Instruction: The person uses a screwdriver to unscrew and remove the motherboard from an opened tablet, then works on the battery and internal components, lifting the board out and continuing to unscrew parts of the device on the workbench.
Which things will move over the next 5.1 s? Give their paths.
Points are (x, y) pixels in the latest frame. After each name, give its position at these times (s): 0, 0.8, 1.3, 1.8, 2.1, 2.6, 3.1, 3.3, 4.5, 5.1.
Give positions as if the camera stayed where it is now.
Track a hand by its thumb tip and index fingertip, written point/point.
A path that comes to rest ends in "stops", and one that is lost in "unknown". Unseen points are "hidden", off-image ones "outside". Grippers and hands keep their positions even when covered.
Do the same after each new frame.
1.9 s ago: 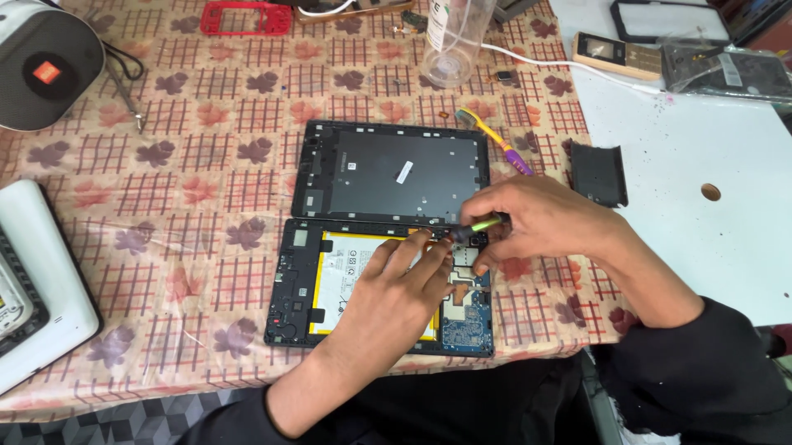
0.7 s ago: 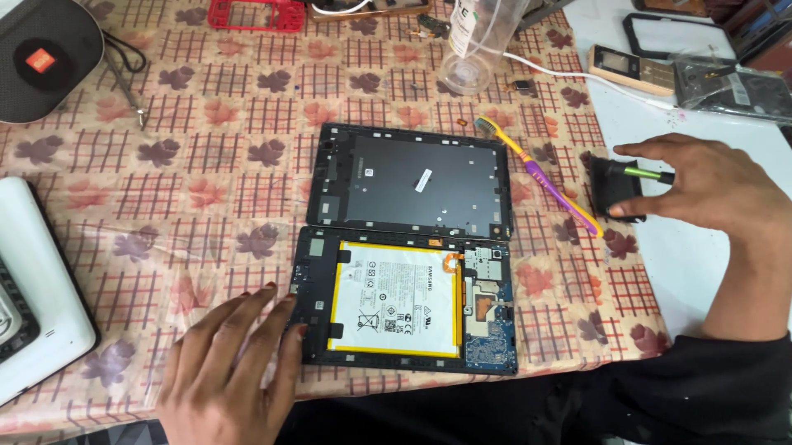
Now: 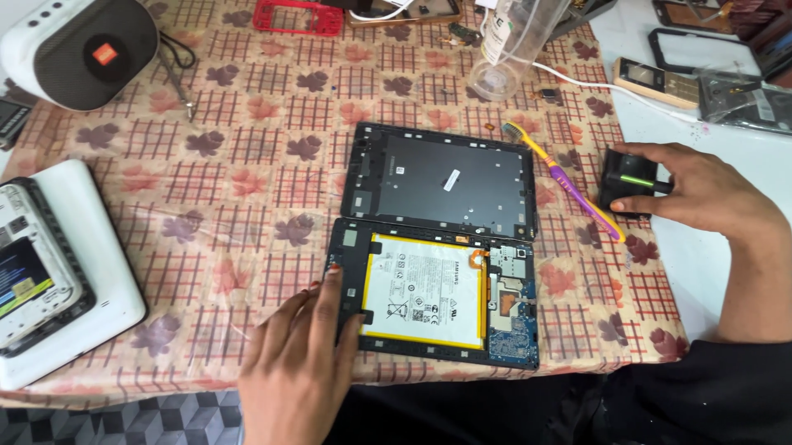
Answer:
green and black screwdriver: (639, 182) (647, 122) (584, 172) (595, 173) (558, 178) (553, 186) (556, 188) (562, 185) (553, 187) (548, 224)
left hand: (353, 313)/(327, 271) (476, 389)/(451, 335) (534, 380)/(509, 299) (554, 337)/(505, 278) (556, 352)/(503, 278) (576, 371)/(504, 276) (575, 364)/(505, 278) (571, 359)/(506, 275) stops
right hand: (611, 214)/(624, 149) (639, 154)/(638, 107) (555, 195)/(623, 131) (565, 183)/(649, 141) (533, 198)/(595, 149) (537, 210)/(598, 151) (537, 212)/(599, 156) (541, 207)/(611, 144) (535, 212)/(595, 145) (526, 244)/(580, 203)

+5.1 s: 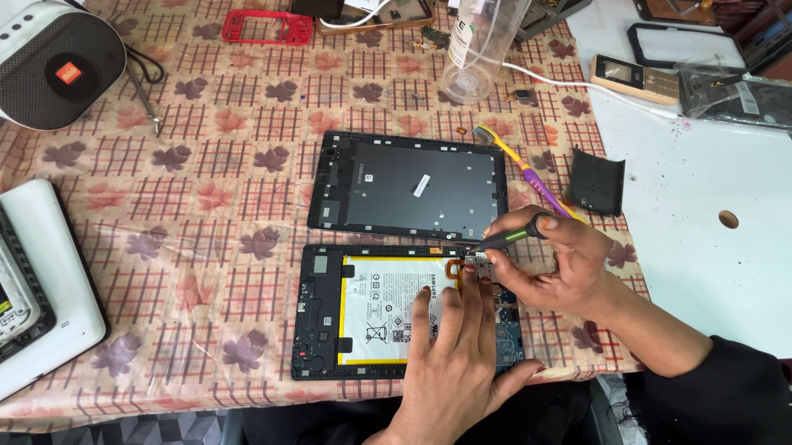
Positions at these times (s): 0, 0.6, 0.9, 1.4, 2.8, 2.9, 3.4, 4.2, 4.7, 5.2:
green and black screwdriver: (510, 237) (505, 236) (507, 220) (503, 227) (490, 206) (487, 211) (488, 221) (491, 219) (503, 193) (515, 171)
left hand: (541, 369)/(477, 289) (541, 367)/(476, 288) (539, 367)/(477, 290) (542, 368)/(476, 292) (499, 355)/(470, 294) (475, 335)/(464, 293) (452, 322)/(466, 289) (459, 339)/(467, 291) stops
right hand: (494, 257)/(535, 217) (490, 254)/(528, 212) (494, 243)/(536, 194) (479, 246)/(534, 192) (482, 224)/(499, 184) (468, 236)/(506, 174) (481, 243)/(501, 200) (492, 236)/(524, 202) (491, 213)/(537, 150) (500, 187)/(553, 128)

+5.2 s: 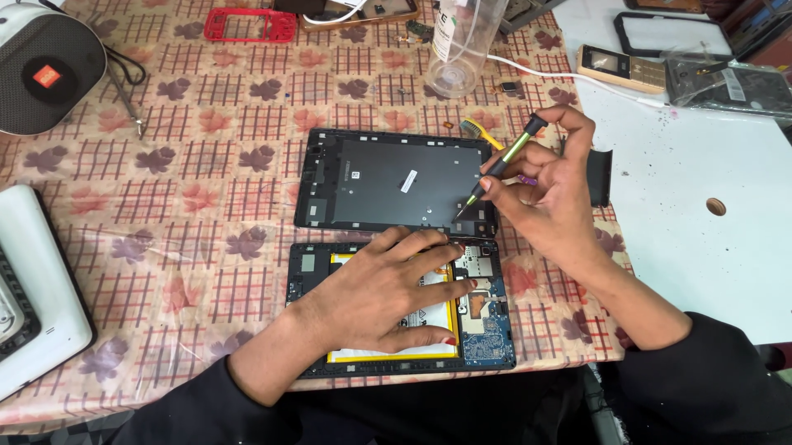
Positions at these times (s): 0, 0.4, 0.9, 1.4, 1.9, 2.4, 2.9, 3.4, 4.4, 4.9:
green and black screwdriver: (501, 164) (515, 169) (527, 190) (523, 194) (530, 194) (534, 195) (545, 195) (547, 197) stops
left hand: (450, 340)/(467, 286) (452, 307)/(452, 254) (454, 297)/(453, 252) (460, 257)/(461, 242) (459, 256)/(461, 248) (466, 260)/(459, 255) (468, 258)/(457, 255) (470, 259)/(461, 252) (472, 257)/(464, 249) (466, 253)/(466, 246)
right hand: (487, 180)/(537, 120) (515, 192)/(551, 118) (518, 206)/(575, 141) (518, 211)/(568, 153) (523, 211)/(579, 154) (524, 214)/(582, 159) (534, 213)/(600, 162) (537, 216)/(604, 162) (537, 216)/(604, 168) (542, 219)/(612, 165)

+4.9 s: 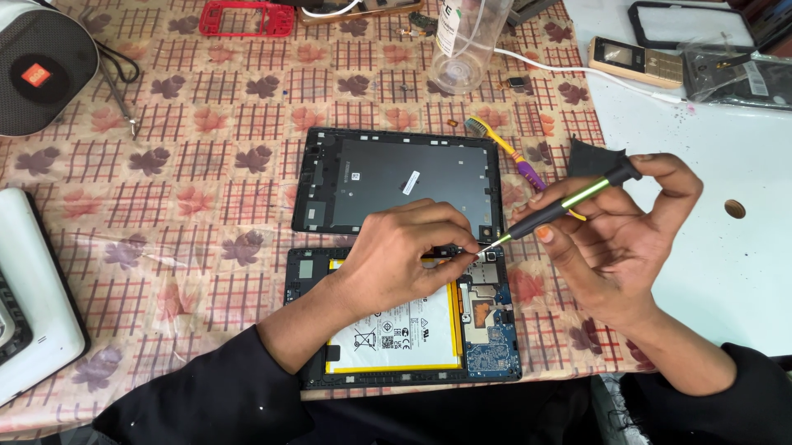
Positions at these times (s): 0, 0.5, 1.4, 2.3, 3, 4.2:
green and black screwdriver: (562, 204) (560, 209) (560, 214) (556, 212) (531, 210) (528, 214)
left hand: (471, 259)/(471, 252) (471, 266)/(467, 257) (469, 266)/(464, 259) (450, 250)/(471, 236) (437, 252)/(465, 251) (419, 212)/(441, 208)
right hand: (551, 224)/(628, 170) (549, 230)/(625, 174) (547, 235)/(622, 183) (546, 232)/(616, 179) (521, 236)/(575, 178) (497, 234)/(559, 185)

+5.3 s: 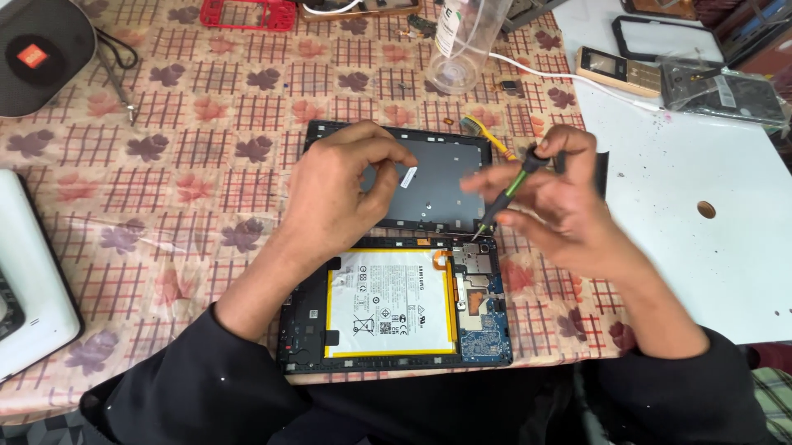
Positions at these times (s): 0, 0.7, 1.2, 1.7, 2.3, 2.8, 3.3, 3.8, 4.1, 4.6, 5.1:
green and black screwdriver: (510, 190) (520, 174) (497, 183) (514, 184) (497, 200) (498, 202) (496, 246) (491, 231) (491, 227) (493, 228) (499, 243)
left hand: (389, 167)/(407, 162) (425, 220)/(441, 219) (418, 200)/(433, 194) (428, 219)/(447, 210) (435, 238)/(453, 236) (435, 239)/(452, 237) (421, 201)/(440, 192) (414, 197)/(435, 187) stops
right hand: (499, 215)/(531, 164) (504, 195)/(562, 138) (481, 209)/(531, 157) (497, 212)/(546, 135) (488, 225)/(523, 146) (486, 229)/(523, 152) (484, 271)/(511, 222) (488, 244)/(513, 199) (487, 243)/(513, 204) (487, 250)/(521, 213) (476, 256)/(540, 209)

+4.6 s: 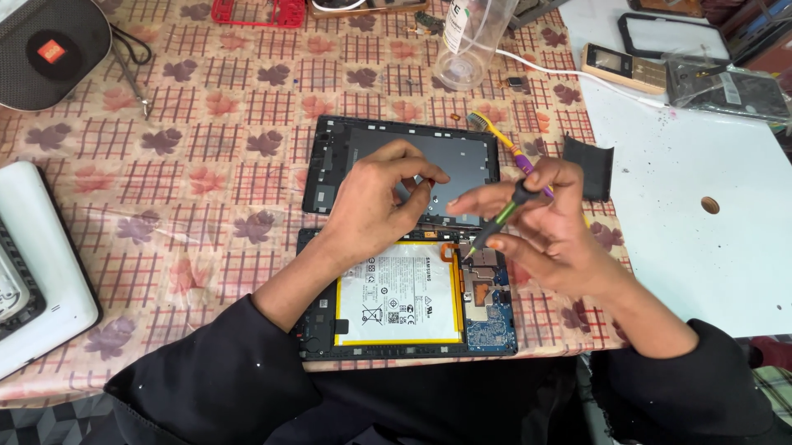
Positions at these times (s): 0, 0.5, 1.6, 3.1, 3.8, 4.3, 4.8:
green and black screwdriver: (499, 219) (505, 232) (498, 236) (503, 169) (534, 173) (518, 179) (525, 180)
right hand: (492, 241)/(527, 203) (482, 246)/(546, 199) (490, 251)/(511, 215) (495, 186)/(547, 139) (510, 190)/(569, 130) (497, 196)/(547, 134) (502, 200)/(555, 137)

